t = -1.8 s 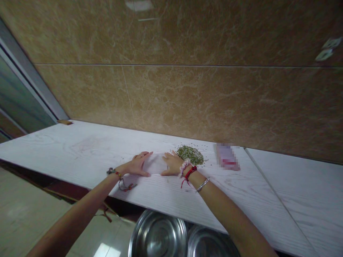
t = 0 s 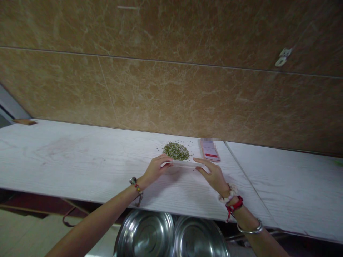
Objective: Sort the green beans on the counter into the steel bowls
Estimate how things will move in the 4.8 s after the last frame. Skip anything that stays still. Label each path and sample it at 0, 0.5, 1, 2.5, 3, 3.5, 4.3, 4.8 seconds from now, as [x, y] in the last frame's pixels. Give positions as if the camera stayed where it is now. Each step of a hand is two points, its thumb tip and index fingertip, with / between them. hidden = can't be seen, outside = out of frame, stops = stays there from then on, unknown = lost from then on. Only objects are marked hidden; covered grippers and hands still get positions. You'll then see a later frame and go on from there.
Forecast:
translucent plastic scraper: [183, 164] [192, 162] [206, 166] [205, 176] [205, 179] [212, 207] [204, 165] [188, 166]
left hand: [173, 163]/[174, 164] [182, 162]/[183, 159] [167, 166]/[170, 161] [158, 165]/[161, 160] [155, 166]/[157, 161] [154, 165]/[157, 161] [158, 165]/[163, 159] [175, 163]/[176, 160]
right hand: [196, 167]/[192, 161] [205, 162]/[202, 162] [217, 167]/[214, 165] [216, 179]/[216, 181] [217, 178]/[215, 180] [226, 206]/[225, 209] [213, 162]/[211, 164] [200, 167]/[198, 157]

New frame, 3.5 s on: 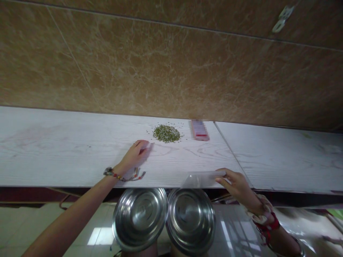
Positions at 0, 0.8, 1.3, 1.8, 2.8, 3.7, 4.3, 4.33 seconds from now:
translucent plastic scraper: [202, 179] [195, 144] [180, 147] [185, 145] [191, 138] [189, 144] [187, 142] [187, 142]
left hand: [146, 149]/[149, 145] [150, 148]/[155, 142] [167, 145]/[168, 142] [172, 137]/[174, 139] [154, 137]/[157, 131] [150, 139]/[153, 135] stops
right hand: [213, 177]/[212, 179] [203, 141]/[201, 143] [190, 147]/[189, 138] [195, 143]/[194, 141] [203, 137]/[198, 136] [201, 141]/[196, 142] [200, 140]/[194, 139] [200, 140]/[194, 139]

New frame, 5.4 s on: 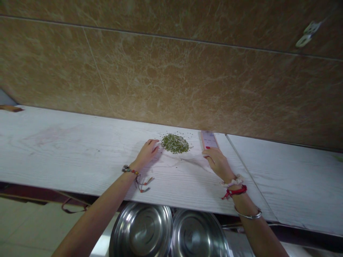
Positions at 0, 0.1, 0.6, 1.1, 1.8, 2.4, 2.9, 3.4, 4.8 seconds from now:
translucent plastic scraper: [192, 157] [192, 158] [184, 157] [192, 163] [189, 164] [198, 153] [195, 164] [195, 178] [199, 151]
right hand: [206, 155]/[201, 156] [206, 156]/[201, 158] [196, 152]/[191, 154] [205, 155]/[199, 157] [202, 154]/[196, 157] [211, 149]/[205, 148] [207, 161]/[201, 161] [209, 177]/[201, 177] [214, 153]/[208, 151]

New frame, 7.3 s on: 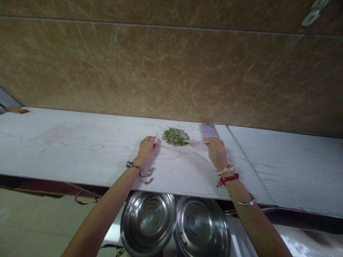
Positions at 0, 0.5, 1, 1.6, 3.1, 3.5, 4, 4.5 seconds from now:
translucent plastic scraper: [196, 143] [197, 144] [198, 146] [197, 145] [194, 147] [192, 148] [190, 148] [190, 151]
right hand: [208, 143]/[201, 142] [208, 143]/[202, 142] [208, 144]/[203, 144] [209, 144]/[204, 143] [206, 145]/[201, 145] [204, 145]/[198, 145] [202, 146]/[196, 146] [202, 148]/[195, 150]

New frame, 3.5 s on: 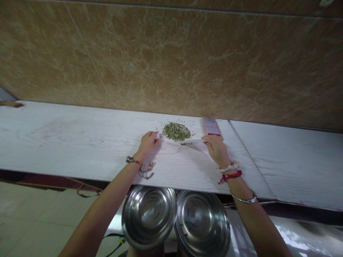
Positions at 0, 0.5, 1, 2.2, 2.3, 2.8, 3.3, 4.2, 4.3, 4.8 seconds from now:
translucent plastic scraper: [193, 143] [191, 143] [191, 146] [201, 163] [202, 166] [205, 174] [212, 169] [208, 172] [201, 164] [204, 184]
right hand: [205, 140]/[200, 140] [204, 141]/[198, 141] [203, 143]/[196, 145] [215, 162]/[209, 164] [216, 164]/[210, 167] [221, 172]/[215, 172] [230, 176]/[222, 170] [227, 172]/[219, 171] [218, 166]/[211, 166] [224, 182]/[217, 185]

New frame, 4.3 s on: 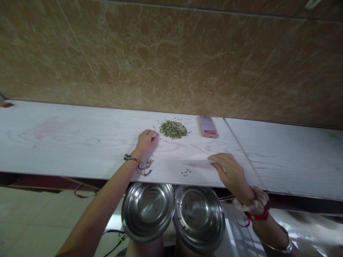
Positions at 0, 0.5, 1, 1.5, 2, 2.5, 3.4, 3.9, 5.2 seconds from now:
translucent plastic scraper: [197, 159] [200, 177] [205, 168] [191, 131] [192, 136] [194, 137] [190, 139] [192, 140] [193, 141]
right hand: [213, 161]/[207, 161] [219, 175]/[212, 179] [221, 165]/[216, 165] [202, 129]/[196, 129] [202, 133]/[197, 134] [206, 133]/[201, 134] [202, 136]/[196, 136] stops

